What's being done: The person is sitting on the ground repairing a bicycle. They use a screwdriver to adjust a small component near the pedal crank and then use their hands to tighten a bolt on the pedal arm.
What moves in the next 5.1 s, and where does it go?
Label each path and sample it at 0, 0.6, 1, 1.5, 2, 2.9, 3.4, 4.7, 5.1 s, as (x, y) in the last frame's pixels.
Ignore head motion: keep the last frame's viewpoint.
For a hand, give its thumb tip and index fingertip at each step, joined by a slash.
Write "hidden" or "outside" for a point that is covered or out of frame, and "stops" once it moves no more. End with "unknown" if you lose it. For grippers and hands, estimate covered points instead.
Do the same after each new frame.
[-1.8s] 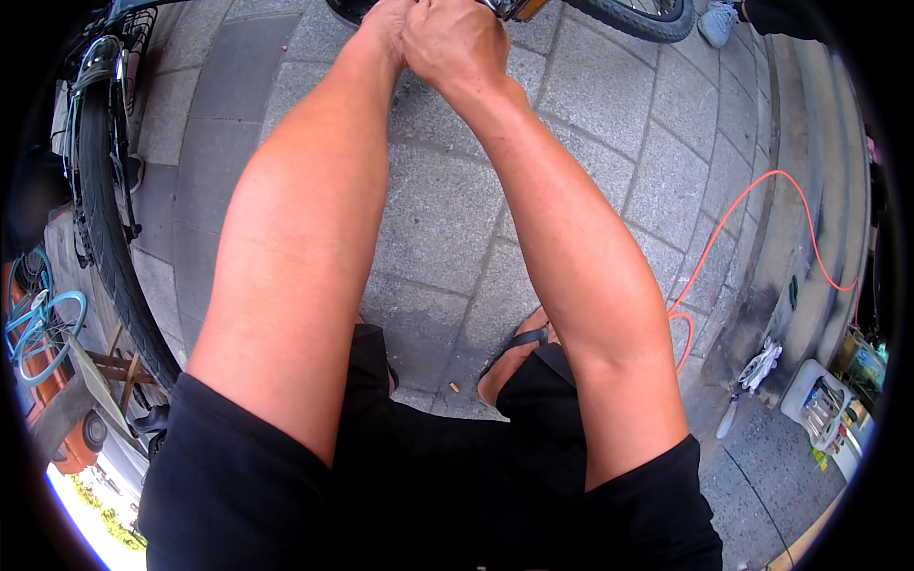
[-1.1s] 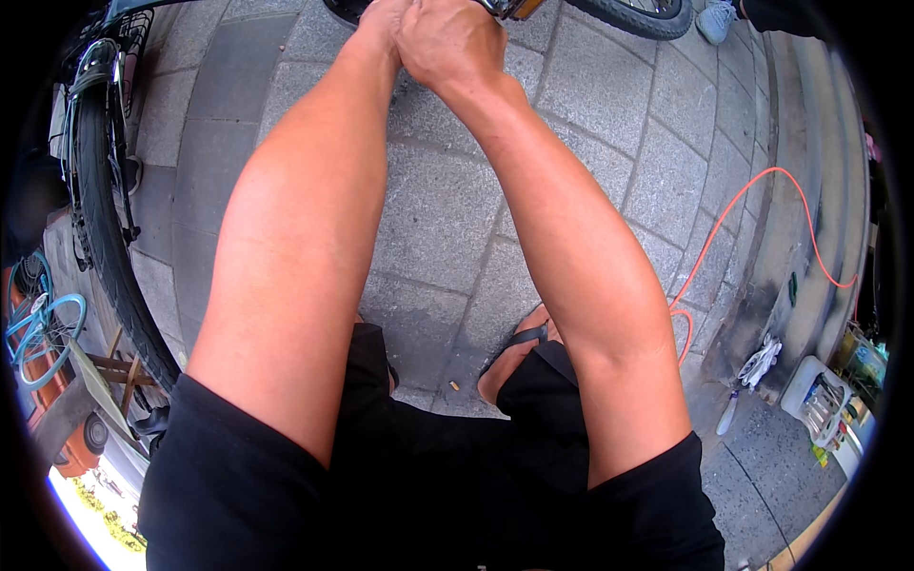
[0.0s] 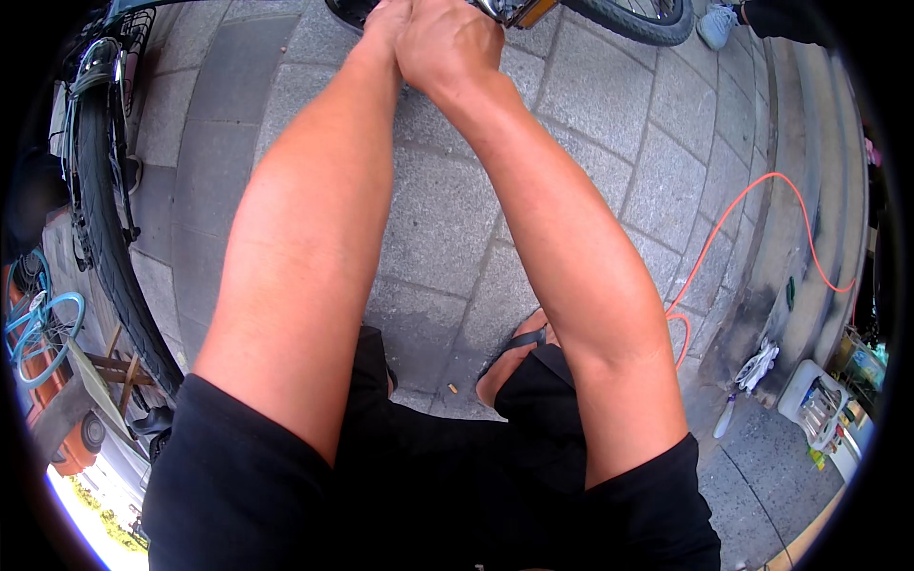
right hand: outside (420, 26)/outside (412, 16)/outside (414, 16)/(421, 13) outside (404, 3)/(410, 7) (437, 11)/(432, 9) (438, 18)/(440, 17) (446, 21)/(444, 19)

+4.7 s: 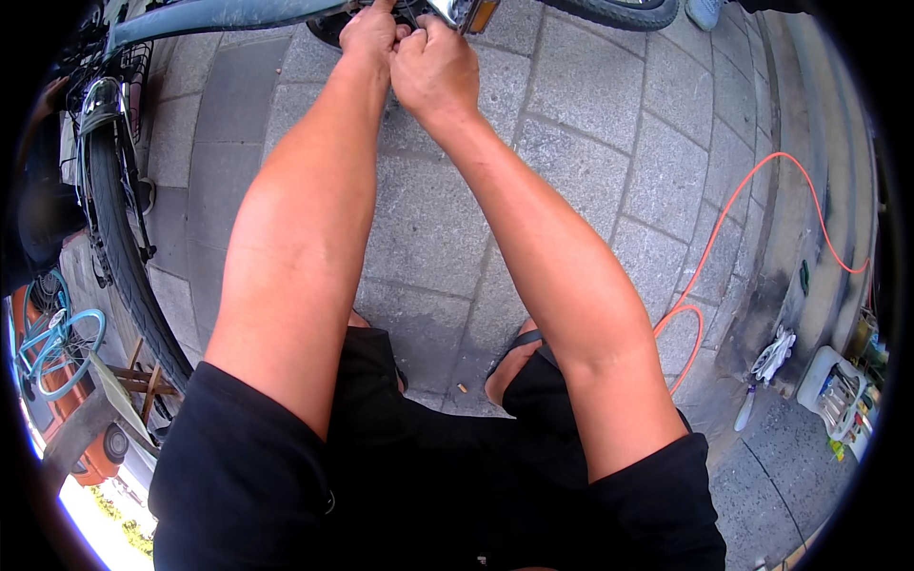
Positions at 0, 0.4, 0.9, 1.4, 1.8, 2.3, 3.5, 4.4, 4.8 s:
left hand: outside/(399, 4) outside/(394, 5) outside/(396, 5) outside outside/(399, 0) (408, 7)/(398, 9) (400, 0)/(400, 7) stops
right hand: (411, 31)/(416, 29) (419, 34)/(420, 31) (419, 33)/(413, 29) (427, 36)/(417, 27) (430, 37)/(421, 29) (404, 31)/(412, 26) (389, 3)/(377, 5) (375, 28)/(397, 28) (389, 37)/(403, 30)

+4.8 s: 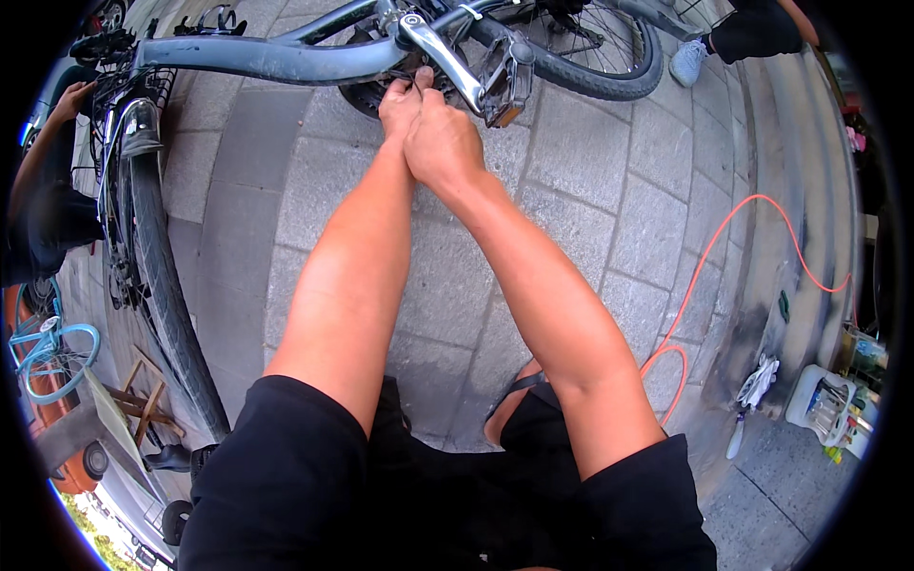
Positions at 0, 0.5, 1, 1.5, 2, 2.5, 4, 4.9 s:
thin metal hex key: hidden (443, 99) (440, 100) (435, 97) (437, 110) (449, 117) hidden hidden
right hand: (420, 111)/(430, 104) (435, 116)/(439, 118) (441, 130)/(455, 128) (444, 133)/(445, 131) (446, 128)/(445, 128) (456, 133)/(458, 147) (403, 135)/(403, 130) (408, 143)/(409, 132)

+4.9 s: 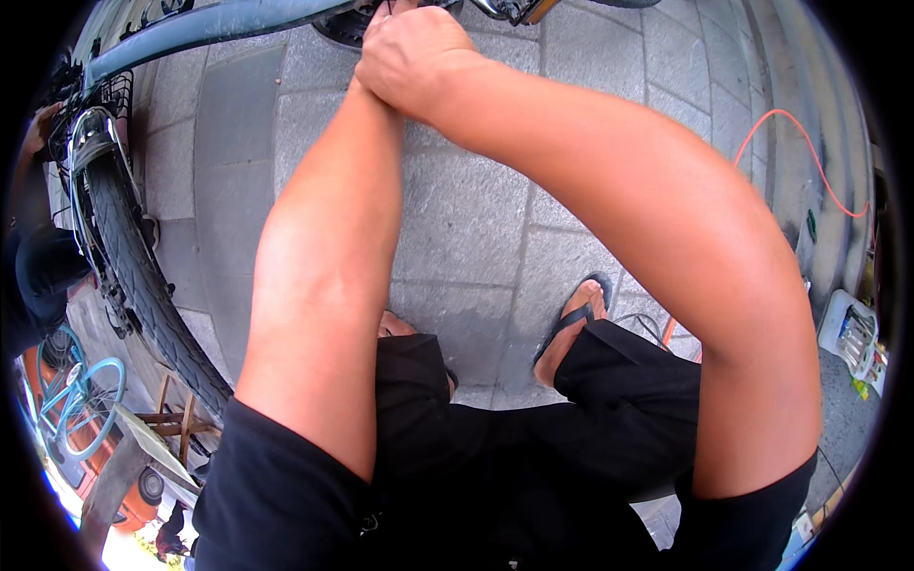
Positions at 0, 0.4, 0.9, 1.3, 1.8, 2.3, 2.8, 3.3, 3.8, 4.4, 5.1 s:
thin metal hex key: hidden hidden hidden hidden hidden hidden hidden hidden (489, 28) (506, 34) (527, 43)
left hand: outside/(421, 15) outside outside (414, 51)/(403, 45) (375, 73)/(362, 70) (386, 55)/(369, 52) (392, 6)/(394, 20) outside outside outside outside
right hand: (404, 68)/(403, 57) (415, 52)/(413, 35) (419, 51)/(418, 38) (426, 37)/(434, 25) (411, 48)/(408, 25) (407, 27)/outside (445, 38)/(447, 23) (460, 35)/(451, 24) (525, 78)/(503, 45) (512, 34)/(500, 34) (551, 52)/(527, 41)

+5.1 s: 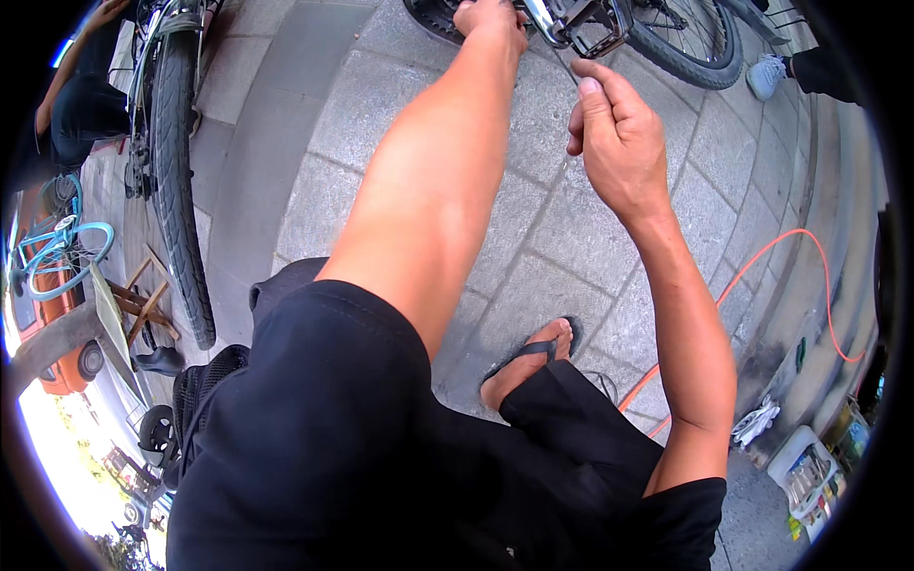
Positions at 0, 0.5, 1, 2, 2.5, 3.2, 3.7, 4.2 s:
thin metal hex key: (570, 71) (542, 61) (517, 52) (534, 51) (531, 43) stops
right hand: (586, 83)/(572, 71) (575, 66)/(560, 58) (545, 66)/(540, 76) (559, 85)/(558, 79) (561, 77)/(559, 78) (555, 79)/(553, 81) (548, 78)/(546, 78) (548, 71)/(540, 66)

